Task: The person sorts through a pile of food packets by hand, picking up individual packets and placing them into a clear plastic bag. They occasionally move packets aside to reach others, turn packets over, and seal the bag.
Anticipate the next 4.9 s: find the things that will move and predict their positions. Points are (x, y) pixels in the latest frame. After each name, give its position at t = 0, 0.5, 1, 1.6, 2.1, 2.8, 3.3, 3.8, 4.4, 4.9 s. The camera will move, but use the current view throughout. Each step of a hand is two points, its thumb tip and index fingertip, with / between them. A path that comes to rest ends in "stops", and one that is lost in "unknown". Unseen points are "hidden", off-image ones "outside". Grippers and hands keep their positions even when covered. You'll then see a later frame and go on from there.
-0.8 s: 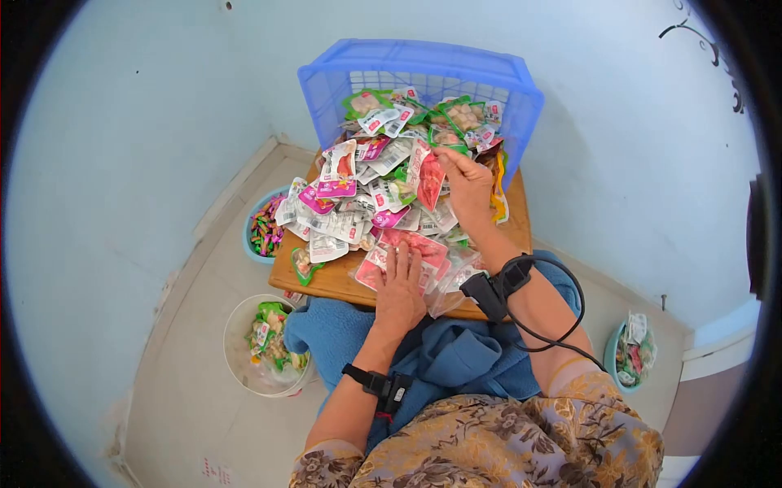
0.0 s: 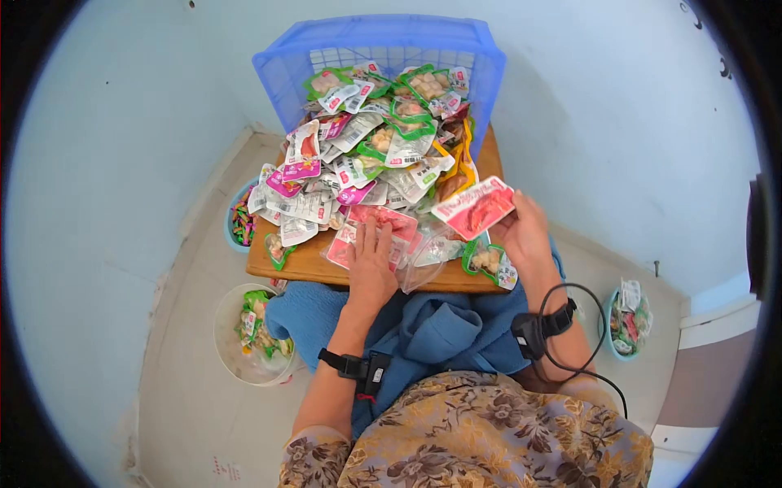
red and white snack packet: (474, 207) (484, 256) (457, 267) (391, 257) (368, 259) (360, 258) (365, 258) (365, 260) (365, 260) (368, 276)
left hand: (385, 263)/(386, 224) (390, 267)/(381, 236) (419, 272)/(414, 266) (421, 270)/(418, 265) (419, 267)/(418, 260) (423, 269)/(422, 262) (413, 288)/(409, 275) (416, 296)/(427, 267) (417, 301)/(433, 278) (383, 276)/(389, 247)
right hand: (515, 189)/(505, 190) (510, 269)/(505, 249) (476, 281)/(476, 259) (416, 265)/(415, 253) (418, 265)/(414, 271) (402, 249)/(400, 252) (435, 274)/(437, 274) (455, 241)/(460, 225) (466, 246)/(458, 231) (440, 228)/(437, 221)

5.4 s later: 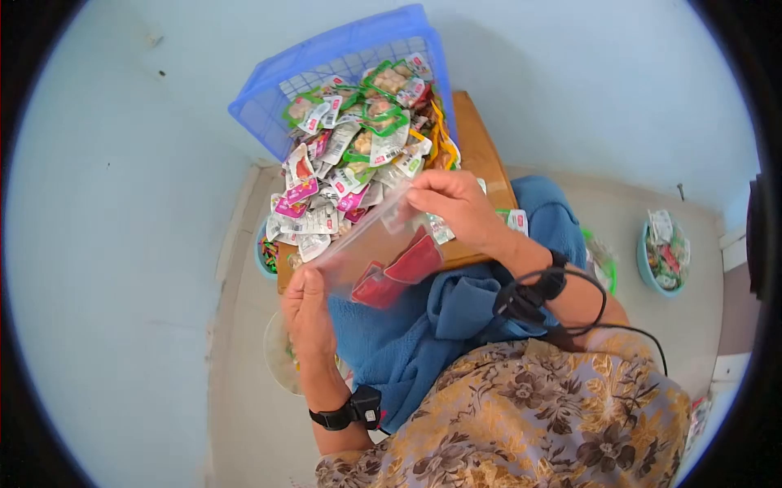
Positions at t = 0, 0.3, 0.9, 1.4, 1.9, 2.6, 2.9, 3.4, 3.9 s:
red and white snack packet: (379, 285) (366, 252) (372, 256) hidden hidden hidden hidden hidden hidden
clear zip bag with red packets: (380, 253) (373, 237) (379, 240) (389, 235) (403, 235) (409, 247) (408, 246) (411, 255) (411, 271)
left hand: (306, 269)/(327, 256) (321, 257)/(333, 250) (313, 261)/(320, 254) (372, 238)/(354, 219) (377, 233)/(370, 227) (391, 235)/(391, 228) (379, 247)/(380, 240) (366, 261)/(363, 263) (378, 267)/(381, 275)
right hand: (411, 195)/(406, 207) (411, 195)/(406, 203) (409, 190)/(402, 193) (409, 195)/(402, 198) (419, 201)/(415, 205) (400, 232)/(398, 226) (403, 222)/(402, 223) (422, 250)/(414, 245) (427, 240)/(432, 264)

